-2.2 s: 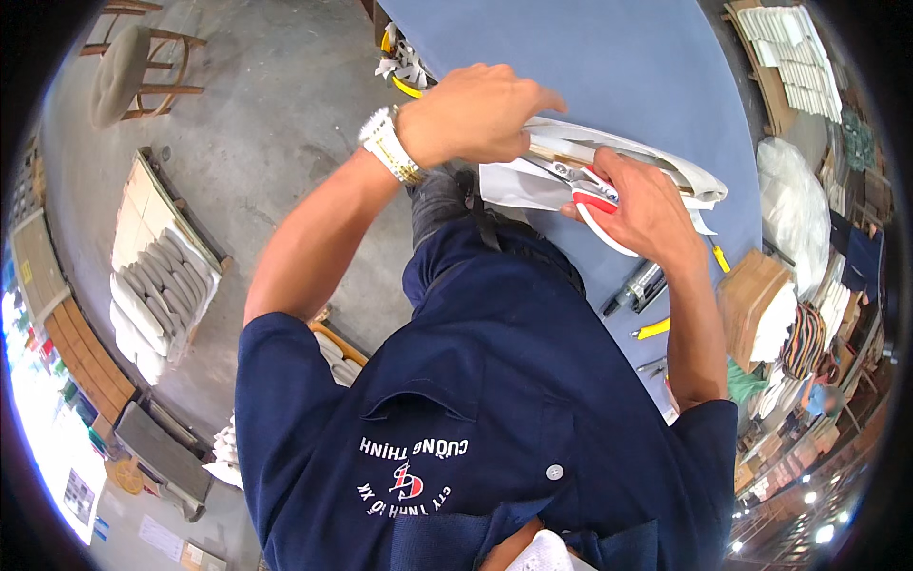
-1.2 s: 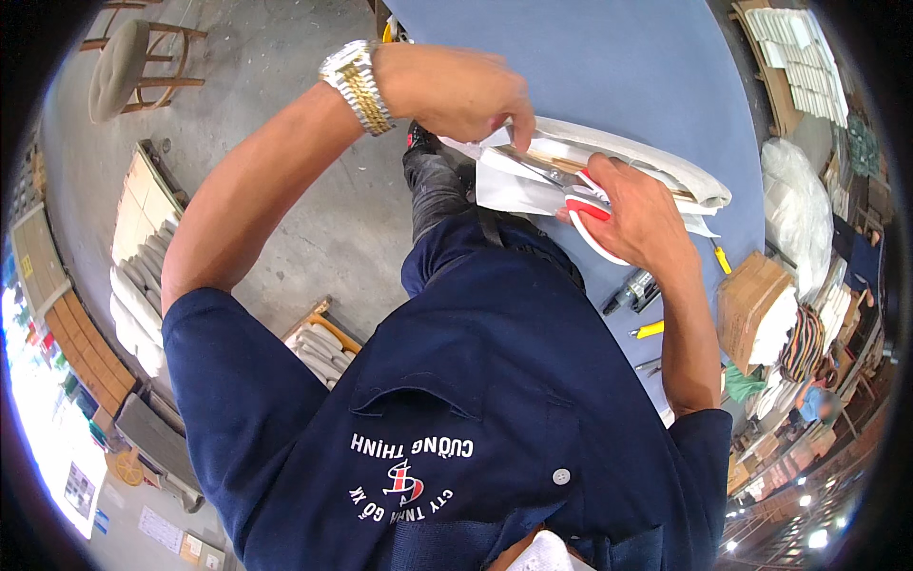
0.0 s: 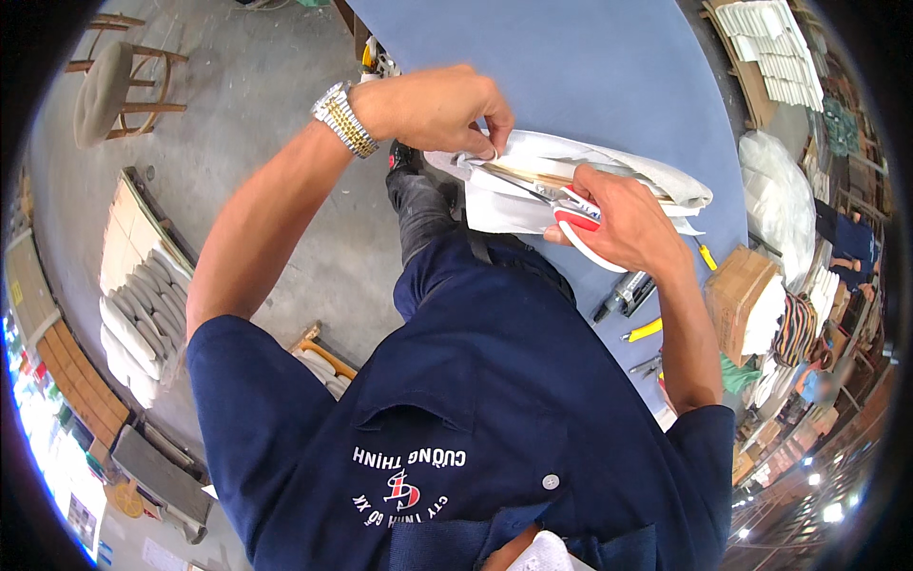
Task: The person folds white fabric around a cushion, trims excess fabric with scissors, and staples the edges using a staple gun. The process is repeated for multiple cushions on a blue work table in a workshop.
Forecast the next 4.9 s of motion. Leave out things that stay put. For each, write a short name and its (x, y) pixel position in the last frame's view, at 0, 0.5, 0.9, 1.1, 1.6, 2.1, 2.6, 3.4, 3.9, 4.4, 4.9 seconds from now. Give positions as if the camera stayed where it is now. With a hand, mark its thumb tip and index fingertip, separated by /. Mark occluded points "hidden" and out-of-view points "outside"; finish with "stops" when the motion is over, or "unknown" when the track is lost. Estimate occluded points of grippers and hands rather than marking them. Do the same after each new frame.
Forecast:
white fabric-covered cushion: (568, 171) (567, 166) (563, 165) (564, 161) (562, 164) (546, 165) (545, 177) (553, 182) (536, 182) stops
red and white scissors: (559, 204) (555, 201) (555, 198) (556, 196) (557, 197) (562, 194) (571, 178) (578, 170) (566, 186) (571, 197) (564, 204)
left hand: (491, 152)/(499, 145) (489, 142)/(495, 140) (483, 135)/(493, 133) (484, 133)/(493, 130) (486, 140)/(493, 129) (463, 157)/(449, 157) (471, 167)/(456, 156) (475, 171)/(470, 165) (474, 186)/(468, 180) stops
right hand: (547, 232)/(585, 199) (541, 233)/(578, 194) (540, 231)/(578, 202) (542, 226)/(585, 196) (546, 231)/(589, 200) (550, 231)/(591, 198) (563, 199)/(601, 197) (571, 189)/(598, 194) (555, 213)/(604, 199) (559, 230)/(610, 213) (555, 241)/(601, 211)

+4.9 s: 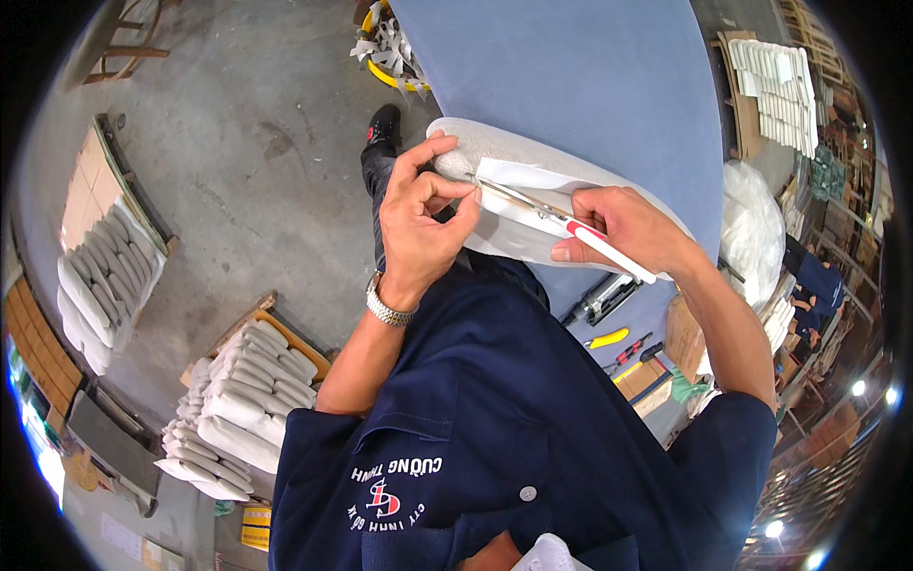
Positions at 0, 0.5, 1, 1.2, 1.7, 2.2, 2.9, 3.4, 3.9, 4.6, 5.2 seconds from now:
white fabric-covered cushion: (539, 193) (541, 194) (544, 196) (542, 197) (541, 194) (539, 197) (549, 194) (550, 197) (551, 194) (559, 185) (662, 250)
red and white scissors: (566, 223) (566, 220) (575, 220) (572, 220) (569, 225) (565, 217) (583, 209) (578, 199) (581, 198) (587, 201) (644, 301)
left hand: (478, 191)/(470, 188) (473, 197)/(462, 191) (469, 194)/(459, 194) (467, 194)/(455, 196) (476, 201)/(469, 207) (473, 198)/(467, 207) (474, 195)/(466, 203) (480, 189)/(470, 197) (481, 184)/(472, 190) (465, 156)/(466, 102) (582, 232)/(633, 255)
right hand: (552, 260)/(601, 235) (558, 249)/(599, 243) (567, 237)/(595, 248) (563, 234)/(583, 251) (556, 265)/(605, 244) (545, 250)/(602, 235) (572, 232)/(611, 226) (559, 231)/(608, 223) (564, 231)/(605, 214) (573, 242)/(609, 211) (639, 297)/(636, 308)

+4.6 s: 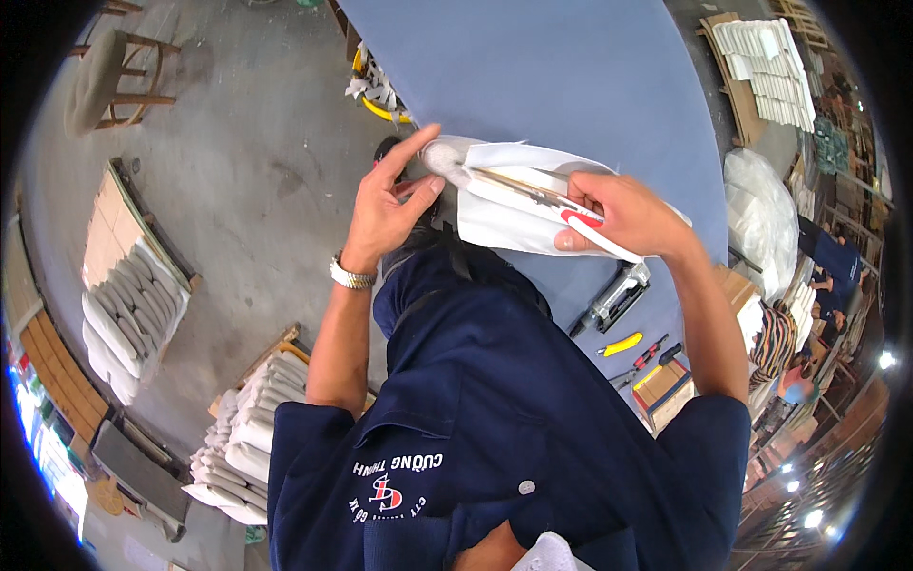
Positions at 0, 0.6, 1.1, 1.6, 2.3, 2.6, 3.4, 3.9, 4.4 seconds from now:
white fabric-covered cushion: (535, 197) (641, 245) (628, 262) (617, 251) (656, 268) (678, 218) (624, 168) (634, 187) (627, 195)
red and white scissors: (561, 208) (653, 303) (612, 332) (612, 332) (612, 332) (612, 332) (621, 333) (639, 269) (644, 249)
left hand: (444, 182)/(439, 131) (556, 238)/(608, 254) (534, 272)/(594, 233) (508, 271)/(563, 230) (543, 262)/(578, 210) (559, 210)/(568, 168) (526, 217)/(532, 175) (535, 243)/(542, 232) (536, 251)/(549, 245)
right hand: (553, 249)/(590, 215) (648, 299)/(646, 311) (654, 297)/(638, 291) (570, 297)/(549, 308) (633, 275)/(601, 283) (640, 244)/(617, 245) (618, 327)/(627, 333) (638, 286)/(645, 260) (639, 267)/(643, 232)

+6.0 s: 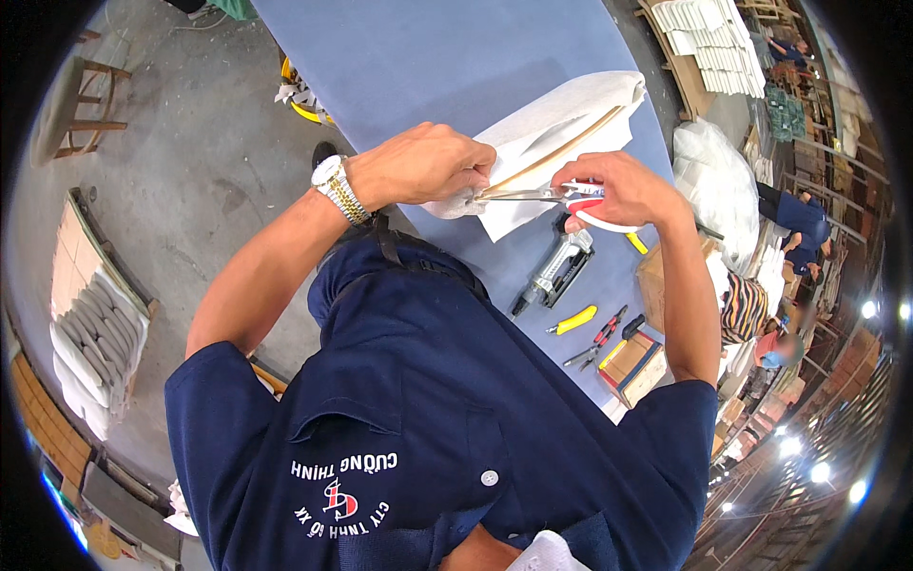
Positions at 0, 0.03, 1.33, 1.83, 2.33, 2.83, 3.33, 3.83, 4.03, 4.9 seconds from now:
white fabric-covered cushion: (542, 143) (542, 143) (536, 129) (533, 130) (529, 130) (534, 127) (560, 123) (560, 50) (487, 50) (334, 65)
red and white scissors: (568, 197) (568, 197) (551, 178) (544, 178) (544, 180) (547, 177) (643, 218) (572, 292) (563, 295) (570, 303)
left hand: (480, 181)/(474, 177) (480, 180)/(474, 176) (481, 177)/(475, 173) (474, 177)/(470, 173) (473, 173)/(469, 169) (463, 206)/(464, 142) (471, 136)/(495, 83) outside outside outside
right hand: (567, 233)/(560, 189) (566, 232)/(559, 188) (557, 214)/(541, 169) (567, 192)/(540, 169) (568, 189)/(546, 168) (566, 185)/(544, 163) (625, 242)/(640, 201) (565, 291)/(579, 289) (556, 301)/(569, 302) (711, 364)/(734, 318)

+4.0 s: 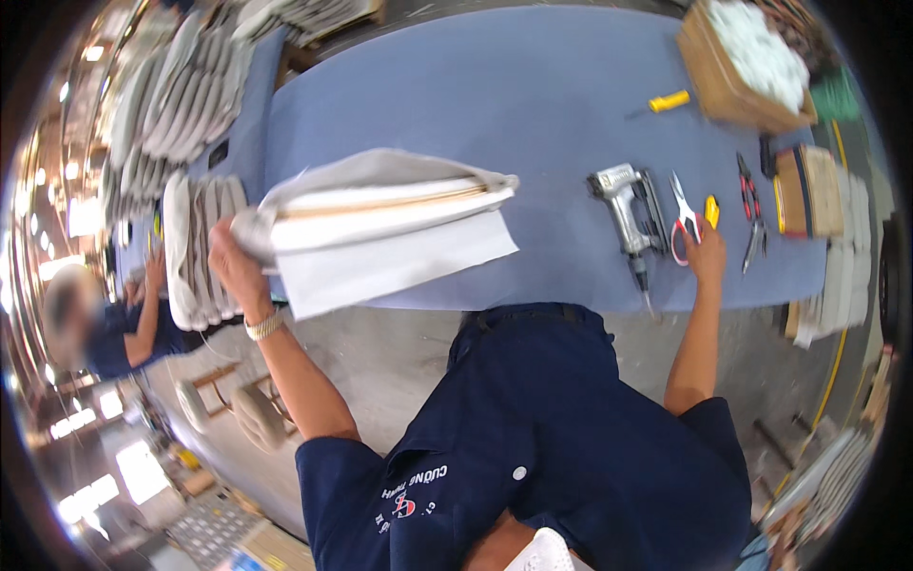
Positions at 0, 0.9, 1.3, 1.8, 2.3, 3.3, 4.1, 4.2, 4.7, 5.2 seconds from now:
white fabric-covered cushion: (382, 221) (383, 272) (337, 277) (373, 182) (460, 267) (474, 253) (489, 260) (487, 257) (485, 247) (512, 244)
left hand: (215, 226)/(243, 219) (269, 333)/(265, 321) (243, 262)/(277, 255) (336, 165)/(343, 128) (467, 183)/(480, 173) (536, 243)/(539, 193) (528, 246)/(548, 194) (525, 246)/(547, 196) (532, 240)/(556, 200) (553, 218)/(566, 193)
right hand: (688, 230)/(700, 216) (534, 387)/(507, 314) (385, 256)/(361, 202) (367, 156)/(375, 152) (510, 222)/(503, 223) (548, 227)/(563, 204) (558, 237)/(558, 239) (554, 232)/(553, 243) (557, 215)/(549, 235) (573, 207)/(566, 221)

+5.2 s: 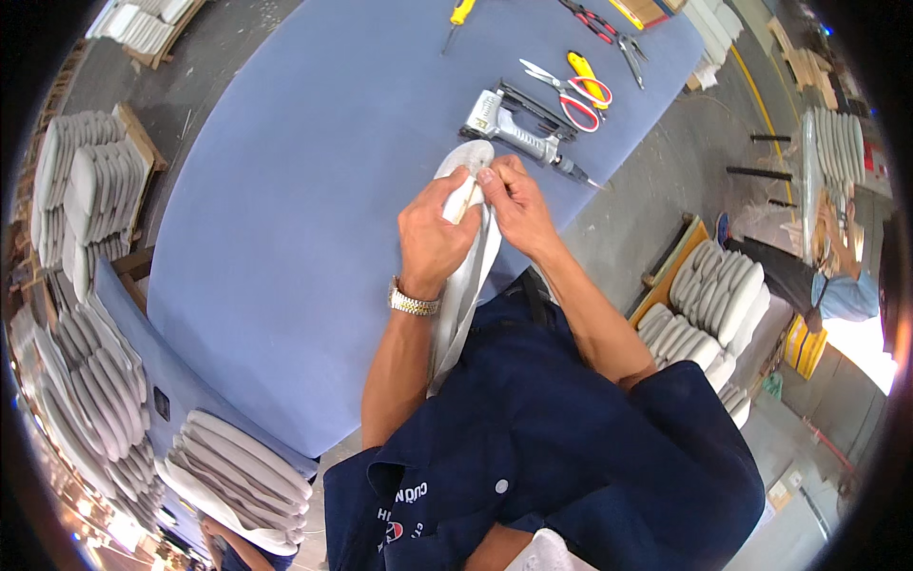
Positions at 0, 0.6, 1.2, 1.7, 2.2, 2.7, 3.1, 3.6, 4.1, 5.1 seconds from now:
white fabric-covered cushion: (459, 257) (451, 266) (472, 260) (470, 233) (461, 235) (451, 232) (459, 234) (462, 239) (452, 221) (460, 244)
silver pneumatic staple gun: (519, 128) (519, 128) (519, 128) (542, 138) (562, 201) (552, 185) (545, 189) (554, 205) (546, 191) (542, 137)
left hand: (472, 203)/(461, 170) (483, 143)/(477, 121) (497, 195)/(468, 149) (503, 201)/(476, 150) (498, 206)/(476, 150) (496, 202)/(473, 147) (482, 198)/(460, 143) (478, 211)/(461, 159) (483, 211)/(459, 156) (502, 191)/(459, 161)
right hand: (479, 177)/(482, 192) (479, 176)/(484, 194) (505, 157)/(512, 145) (531, 159)/(531, 126) (558, 235)/(543, 182) (547, 211)/(525, 169) (541, 219)/(523, 164) (548, 233)/(529, 177) (540, 221)/(520, 172) (535, 147)/(540, 120)

